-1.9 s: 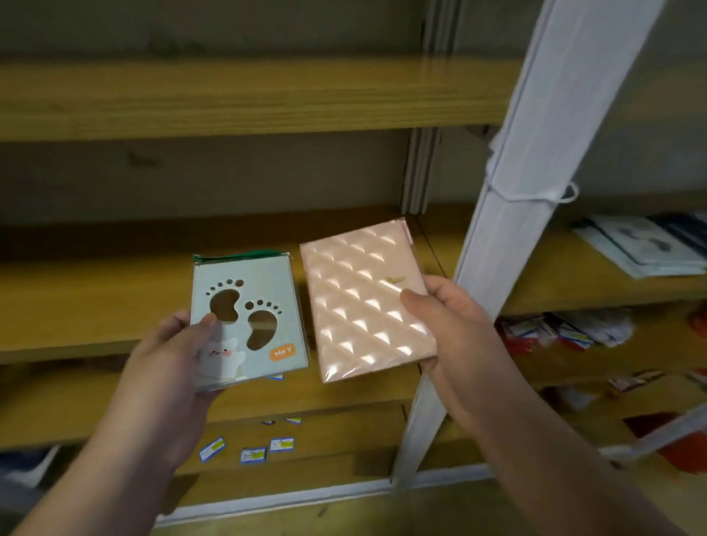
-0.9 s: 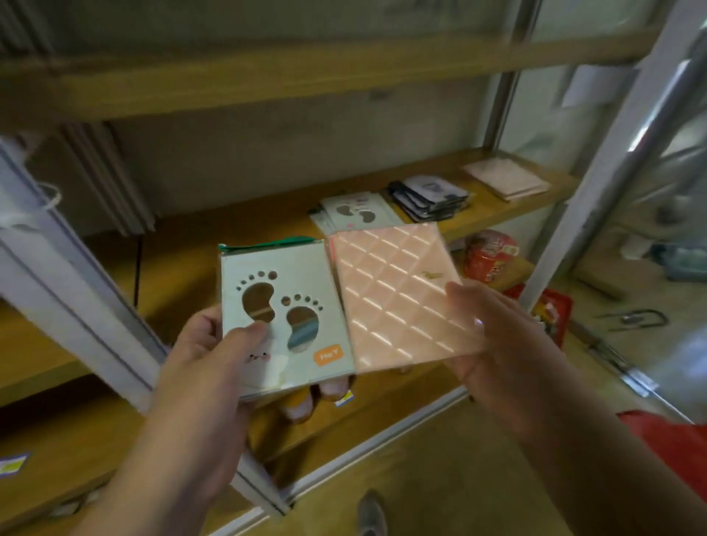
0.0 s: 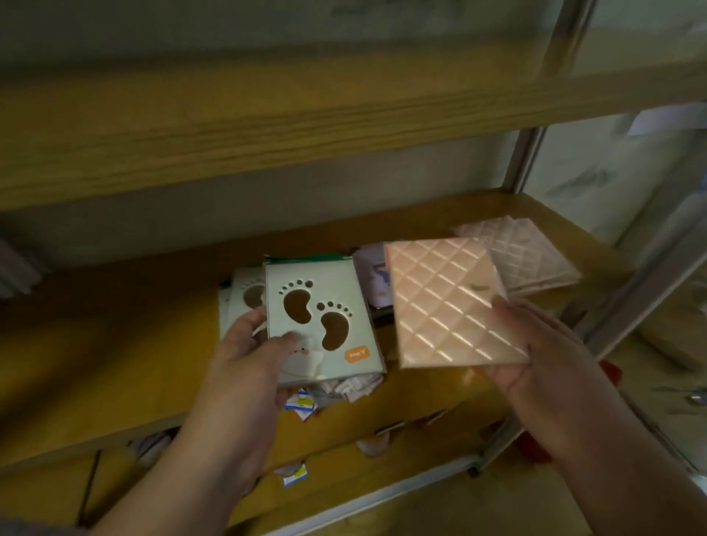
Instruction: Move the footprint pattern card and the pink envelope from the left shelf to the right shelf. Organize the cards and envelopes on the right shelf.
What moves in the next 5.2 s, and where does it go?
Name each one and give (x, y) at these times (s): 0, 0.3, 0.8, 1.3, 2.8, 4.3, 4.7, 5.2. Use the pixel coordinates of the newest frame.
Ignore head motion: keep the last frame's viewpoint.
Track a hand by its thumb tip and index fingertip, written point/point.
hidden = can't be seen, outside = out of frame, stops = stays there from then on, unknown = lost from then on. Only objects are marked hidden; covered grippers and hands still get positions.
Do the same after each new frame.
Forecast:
light blue footprint card: (320, 318) (257, 317) (275, 302) (284, 301) (284, 301) (241, 285) (265, 288) (250, 296)
pink quilted envelope: (451, 302) (417, 283) (412, 291) (512, 271) (519, 251) stops
stack of footprint cards: (243, 298) (243, 298) (243, 298) (243, 298) (243, 298) (254, 266) (267, 272) (256, 302)
left hand: (295, 334)/(284, 302) (224, 328)/(205, 301) (263, 301)/(237, 283) (425, 292)/(408, 257) (302, 329)/(276, 317) (236, 290)/(227, 249) (251, 315)/(225, 270) (243, 306)/(226, 304)
right hand: (502, 306)/(491, 288) (459, 283)/(437, 272) (455, 285)/(433, 273) (559, 254)/(549, 241) (387, 309)/(372, 294) (250, 279)/(270, 231) (265, 302)/(278, 261) (253, 310)/(261, 303)

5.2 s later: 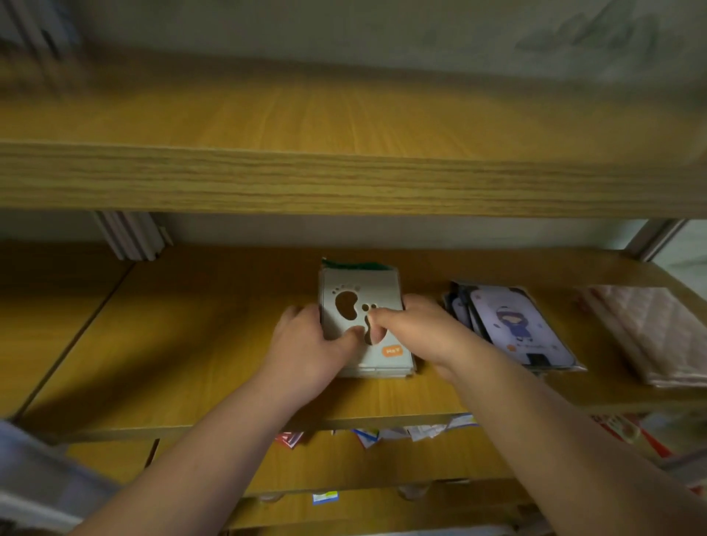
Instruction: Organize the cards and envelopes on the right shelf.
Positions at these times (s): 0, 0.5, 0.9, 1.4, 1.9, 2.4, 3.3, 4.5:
pink quilted envelope: (652, 332) (652, 332) (652, 332) (652, 332) (652, 332) (652, 332) (667, 317) (666, 305)
stack of purple cartoon cards: (509, 326) (500, 328) (507, 326) (553, 309) (545, 302) (494, 318) stops
stack of pink quilted envelopes: (647, 337) (647, 337) (647, 337) (647, 337) (647, 337) (647, 337) (656, 335) (653, 307)
left hand: (363, 326)/(338, 318) (486, 329)/(453, 296) (517, 312)/(467, 311) (561, 323)/(518, 284) (538, 339)/(521, 295) (493, 309)/(472, 331) outside/(682, 316) (700, 332)/(645, 317)
right hand: (370, 332)/(373, 325) (507, 303)/(519, 278) (524, 332)/(515, 310) (564, 315)/(558, 295) (548, 332)/(561, 301) (499, 297)/(498, 304) (700, 335)/(687, 343) outside/(702, 320)

